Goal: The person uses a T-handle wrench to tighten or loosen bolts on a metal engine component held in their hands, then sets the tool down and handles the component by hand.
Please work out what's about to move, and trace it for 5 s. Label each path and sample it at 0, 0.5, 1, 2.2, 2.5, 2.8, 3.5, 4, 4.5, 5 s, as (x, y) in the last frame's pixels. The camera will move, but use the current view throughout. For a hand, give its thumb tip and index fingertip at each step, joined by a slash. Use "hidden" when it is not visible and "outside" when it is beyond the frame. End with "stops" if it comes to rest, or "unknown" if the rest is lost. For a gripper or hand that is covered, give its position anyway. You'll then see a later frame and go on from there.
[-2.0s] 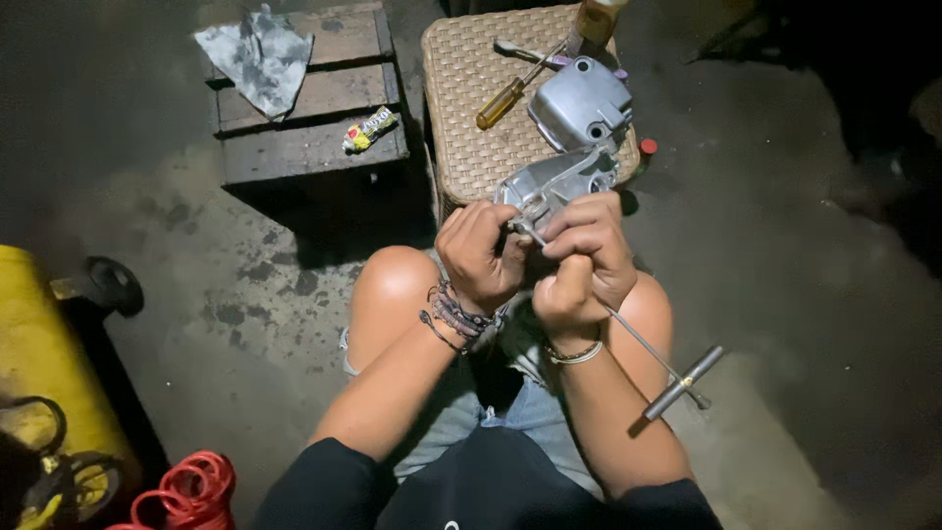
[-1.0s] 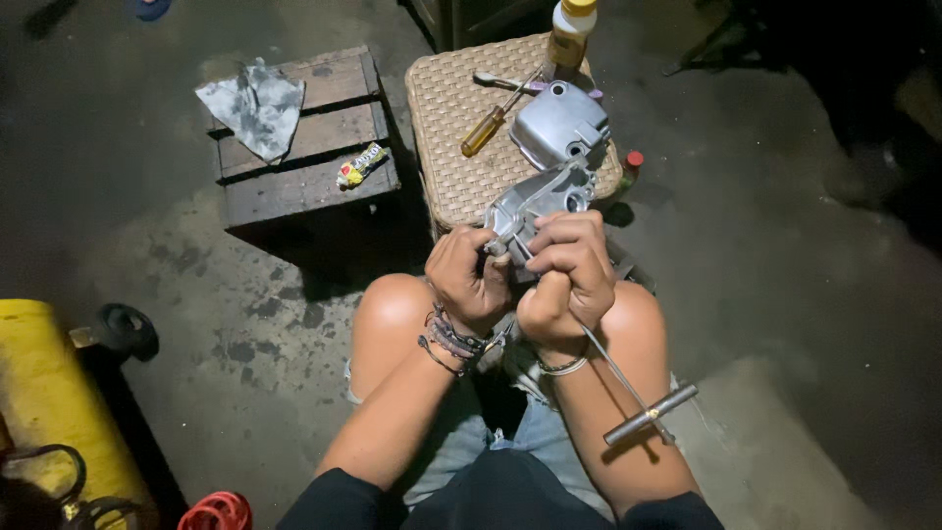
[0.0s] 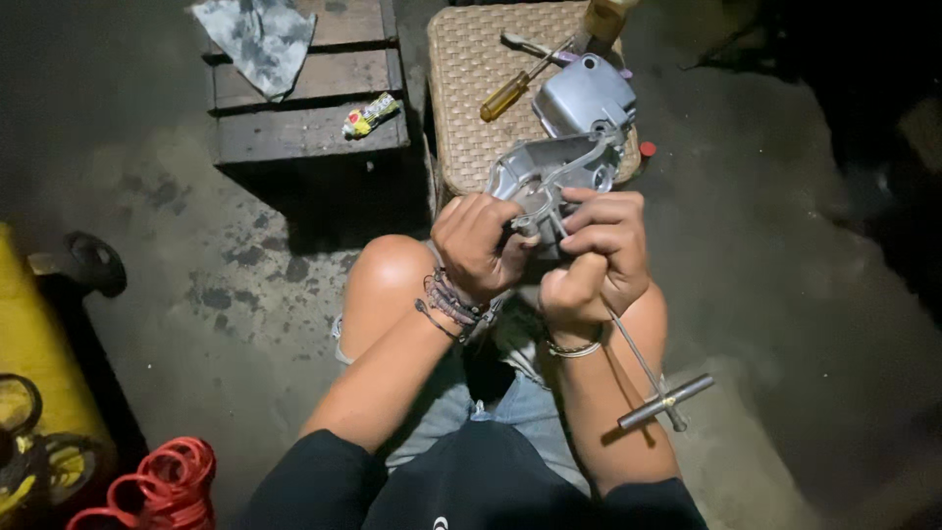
silver cast-metal engine cover with flanged rim: (553, 180) (558, 174) (552, 177) (558, 172) (563, 174) (568, 190) (588, 190) (573, 189) stops
T-handle wrench: (620, 325) (612, 315) (612, 306) (627, 296) (630, 303) (647, 300) (608, 330) (615, 314) (630, 319) (629, 322)
left hand: (531, 248)/(519, 218) (527, 233)/(522, 212) (532, 220)/(531, 195) (544, 211)/(540, 192) (547, 214)/(544, 192) (552, 215)/(546, 196) (531, 219)/(540, 205) (525, 200)/(535, 191) (535, 222)/(541, 203) (535, 228)/(540, 206)
right hand: (581, 238)/(558, 248) (570, 235)/(547, 252) (552, 215)/(551, 248) (588, 222)/(569, 238) (588, 224)/(569, 238) (618, 212)/(609, 222) (584, 226)/(574, 225) (593, 210)/(571, 216) (598, 225)/(577, 229) (597, 227)/(573, 234)

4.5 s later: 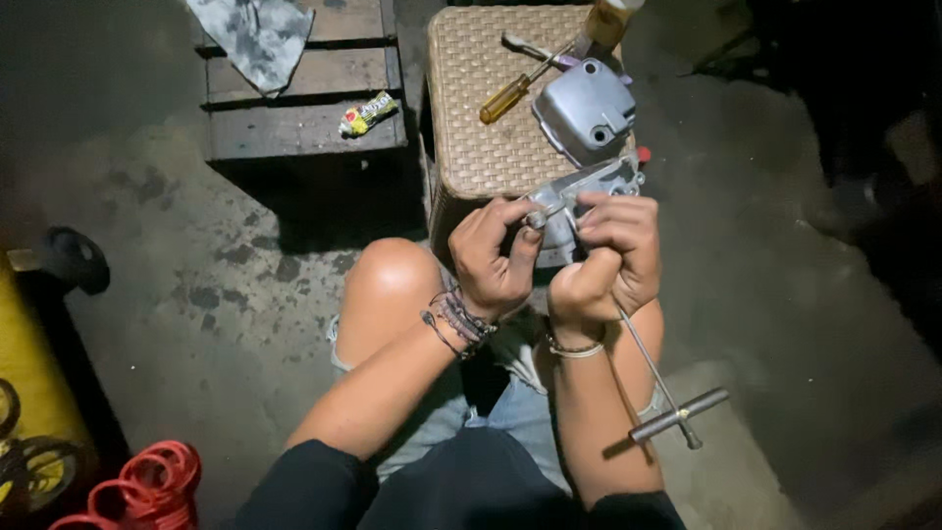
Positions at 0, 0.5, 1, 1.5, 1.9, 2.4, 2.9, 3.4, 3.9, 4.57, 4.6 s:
right hand: (600, 233)/(579, 237) (599, 235)/(575, 242) (596, 239)/(566, 247) (594, 244)/(571, 256) (608, 240)/(582, 250) stops

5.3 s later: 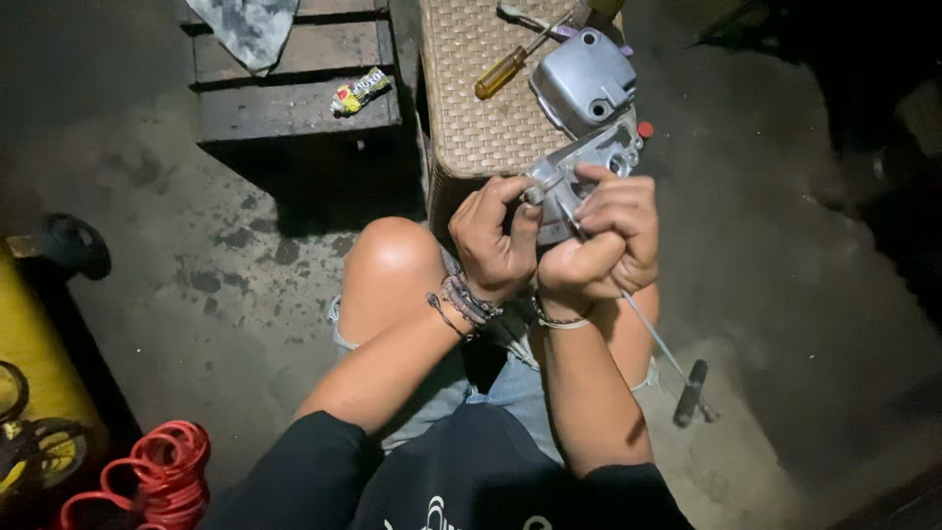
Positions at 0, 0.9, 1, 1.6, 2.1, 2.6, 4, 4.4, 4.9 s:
silver cast-metal engine cover with flanged rim: (580, 166) (582, 170) (580, 173) (577, 170) (580, 169) (579, 167) (575, 203) (576, 195) (591, 189)
T-handle wrench: (639, 312) (634, 315) (630, 317) (630, 310) (631, 310) (615, 305) (654, 298) (642, 309) (666, 311)
left hand: (535, 205)/(537, 185) (528, 202)/(532, 182) (530, 202)/(532, 180) (533, 203)/(535, 181) (534, 207)/(539, 185) (532, 200)/(531, 180) (506, 165)/(524, 171) (515, 167)/(532, 174) (533, 207)/(545, 192)
right hand: (601, 216)/(577, 225) (597, 220)/(576, 230) (595, 217)/(573, 228) (602, 211)/(580, 221) (604, 209)/(579, 215) (595, 204)/(574, 213) (688, 216)/(683, 209) (599, 180)/(615, 188) (628, 214)/(575, 229)

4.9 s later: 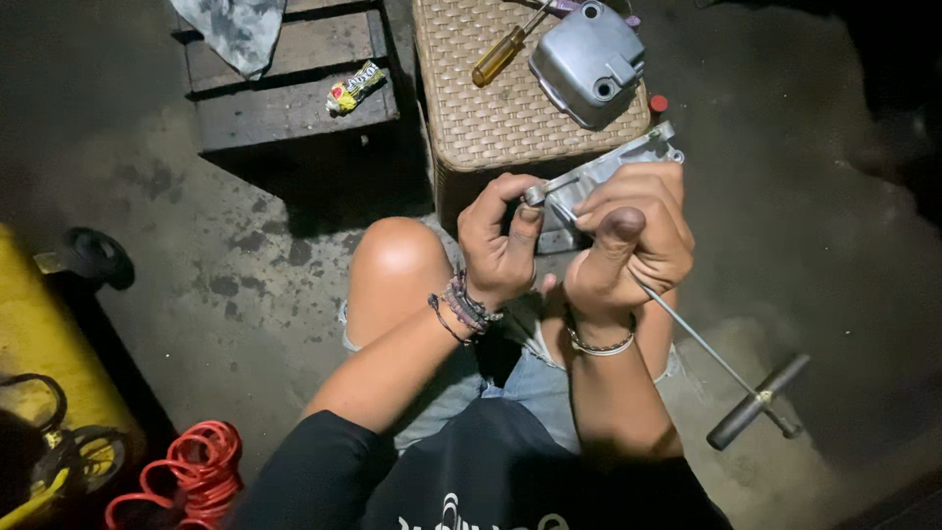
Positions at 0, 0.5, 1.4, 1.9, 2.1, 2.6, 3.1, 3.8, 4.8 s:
silver cast-metal engine cover with flanged rim: (595, 181) (601, 180) (596, 176) (587, 171) (585, 166) (582, 170) (578, 171) (583, 170) (590, 170)
T-handle wrench: (676, 317) (672, 327) (646, 329) (674, 331) (671, 327) (676, 322) (691, 322) (697, 323) (673, 316)
left hand: (532, 204)/(546, 187) (532, 210)/(545, 193) (538, 219)/(549, 193) (548, 236)/(553, 199) (553, 240)/(555, 199) (550, 241)/(551, 196) (551, 241)/(558, 198) (550, 244)/(556, 199) (546, 225)/(551, 189)
right hand: (630, 216)/(576, 229) (608, 203)/(570, 233) (607, 226)/(566, 234) (658, 223)/(590, 242) (671, 226)/(595, 242) (675, 225)/(600, 250) (690, 228)/(612, 250) (683, 224)/(604, 258) (666, 213)/(592, 235)

